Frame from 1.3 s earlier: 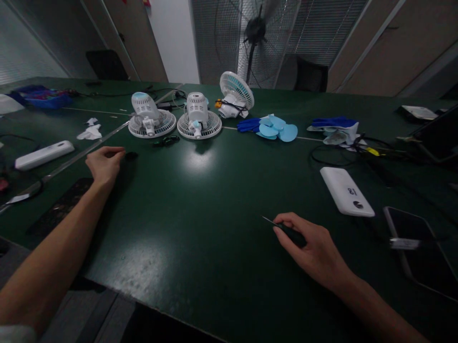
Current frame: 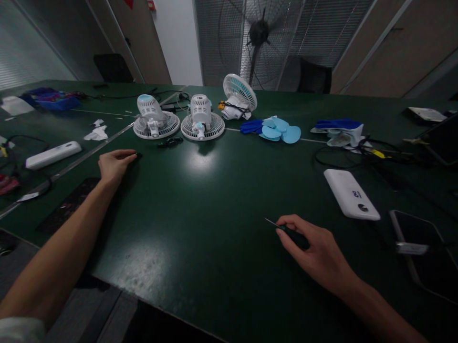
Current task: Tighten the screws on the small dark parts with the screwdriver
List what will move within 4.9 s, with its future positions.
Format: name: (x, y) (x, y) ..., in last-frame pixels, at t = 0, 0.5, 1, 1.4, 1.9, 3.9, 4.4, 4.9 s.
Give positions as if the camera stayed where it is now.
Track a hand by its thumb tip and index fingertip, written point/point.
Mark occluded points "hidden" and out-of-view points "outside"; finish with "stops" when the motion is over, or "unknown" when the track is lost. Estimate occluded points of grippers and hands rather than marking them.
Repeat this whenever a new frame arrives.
dark-handled screwdriver: (287, 231) (287, 231) (287, 231) (287, 231) (287, 232) hidden hidden (333, 302)
small black plastic housing: (138, 155) (138, 155) (137, 157) (136, 156) (136, 155) (138, 155) (152, 158) (244, 235)
left hand: (138, 157)/(132, 152) (138, 158)/(133, 153) (136, 159)/(133, 153) (137, 160)/(132, 150) (138, 159)/(135, 154) (139, 158)/(134, 156) (153, 163)/(149, 160) (247, 248)/(259, 227)

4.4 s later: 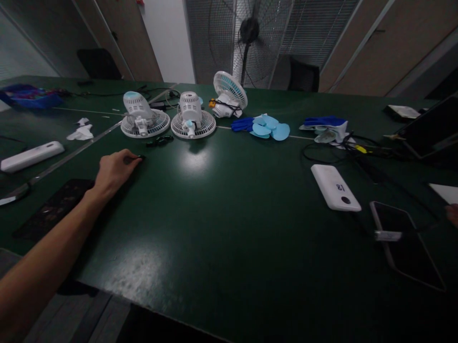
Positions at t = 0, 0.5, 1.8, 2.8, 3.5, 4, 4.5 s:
dark-handled screwdriver: hidden (310, 287) (269, 243) (264, 241) stops
small black plastic housing: (140, 157) (233, 230) (239, 231) (238, 231) (235, 230) (230, 230) (231, 228)
left hand: (141, 162)/(137, 159) (236, 243)/(247, 222) (235, 237)/(244, 233) (235, 236)/(243, 236) (235, 234)/(245, 229) (238, 235)/(245, 231) (240, 234)/(244, 231)

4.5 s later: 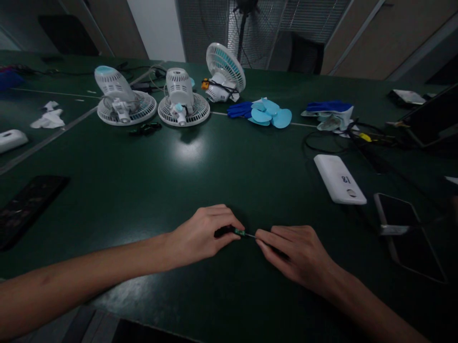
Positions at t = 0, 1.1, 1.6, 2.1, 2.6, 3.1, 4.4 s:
dark-handled screwdriver: (268, 244) (268, 246) (265, 240) (263, 238) (268, 242) (267, 241) (285, 225)
small black plastic housing: (230, 231) (230, 230) (233, 231) (231, 230) (227, 225) (229, 227) (240, 231)
tiny green circuit board: (240, 232) (241, 232) (241, 232) (242, 232) (238, 226) (239, 229) (224, 231)
left hand: (240, 238)/(245, 233) (237, 238)/(244, 224) (240, 239)/(246, 228) (239, 240)/(250, 212) (237, 233)/(246, 216) (238, 234)/(245, 220) (220, 238)/(224, 229)
right hand: (264, 243)/(255, 239) (266, 245)/(256, 239) (262, 239)/(252, 231) (254, 241)/(248, 232) (265, 244)/(257, 239) (264, 243)/(255, 238) (278, 227)/(272, 221)

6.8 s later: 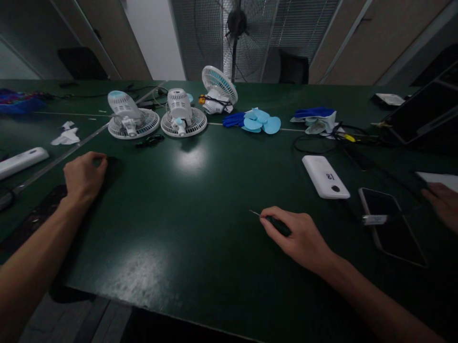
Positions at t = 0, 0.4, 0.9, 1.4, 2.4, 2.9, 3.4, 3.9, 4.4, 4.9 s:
dark-handled screwdriver: (270, 220) (271, 221) (271, 221) (270, 222) (270, 222) (270, 221) (270, 221) (269, 222) (264, 242) (258, 245)
small black plastic housing: (110, 161) (111, 161) (112, 161) (111, 161) (111, 160) (112, 161) (112, 159) (148, 165) (176, 192) (219, 231)
left hand: (108, 161)/(103, 157) (105, 160)/(98, 157) (110, 164)/(106, 159) (111, 163)/(104, 160) (113, 163)/(103, 157) (112, 166)/(105, 158) (112, 163)/(106, 158) (149, 172)/(149, 166) (227, 245)/(243, 240) (229, 242)/(236, 231)
right hand: (264, 224)/(260, 219) (266, 224)/(260, 220) (265, 225)/(259, 221) (265, 225)/(259, 221) (265, 224)/(260, 220) (265, 225)/(260, 221) (265, 226)/(260, 221) (265, 225)/(259, 220) (261, 244)/(252, 240) (256, 245)/(247, 241)

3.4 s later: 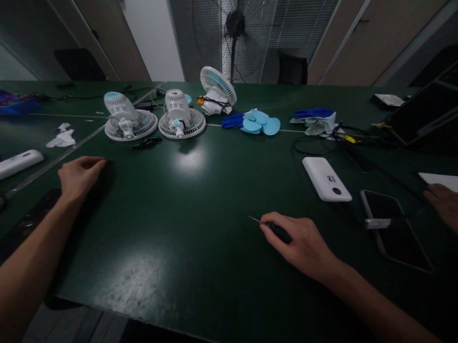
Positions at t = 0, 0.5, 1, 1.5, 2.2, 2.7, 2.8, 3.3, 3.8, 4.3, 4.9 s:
dark-handled screwdriver: (270, 226) (269, 226) (264, 248) (258, 251) (255, 249) (258, 242) (259, 241) (261, 237) stops
small black plastic housing: (107, 162) (144, 168) (173, 195) (218, 237) (217, 239) (221, 239) (215, 232) (111, 166) stops
tiny green circuit board: hidden hidden hidden (229, 240) (229, 241) (220, 240) (218, 240) (209, 239) hidden hidden hidden
left hand: (108, 166)/(101, 161) (146, 175)/(145, 169) (226, 252)/(242, 247) (228, 248)/(236, 237) (229, 248)/(231, 241) (227, 246)/(232, 240) (220, 236)/(225, 230) (116, 168)/(113, 163) (214, 251)/(221, 249) (122, 159)/(116, 153) (106, 160)/(97, 156)
right hand: (265, 230)/(260, 226) (265, 230)/(259, 224) (261, 250)/(252, 246) (256, 251)/(246, 247) (251, 249)/(243, 245) (255, 243)/(246, 237) (257, 241)/(247, 235) (257, 241)/(248, 232) (257, 241)/(249, 234) stops

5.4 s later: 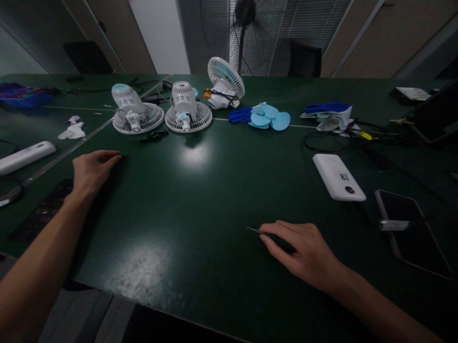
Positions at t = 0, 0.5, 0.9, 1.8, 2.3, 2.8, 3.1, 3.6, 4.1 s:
dark-handled screwdriver: (271, 236) (271, 237) (271, 237) (270, 237) (271, 238) (270, 236) (272, 247) (267, 245) (268, 245)
small black plastic housing: (120, 157) (118, 158) (118, 160) (118, 160) (120, 160) (155, 170) (228, 235) stops
left hand: (122, 158)/(118, 154) (121, 160)/(113, 157) (120, 161)/(113, 157) (120, 163)/(114, 158) (120, 163)/(118, 157) (157, 178)/(159, 172) (239, 243)/(248, 237) (239, 242)/(246, 236) (239, 242)/(244, 236)
right hand: (267, 239)/(258, 232) (267, 241)/(258, 234) (267, 241)/(258, 234) (267, 241)/(258, 234) (266, 241)/(258, 235) (267, 238)/(258, 230) (268, 246)/(260, 243) stops

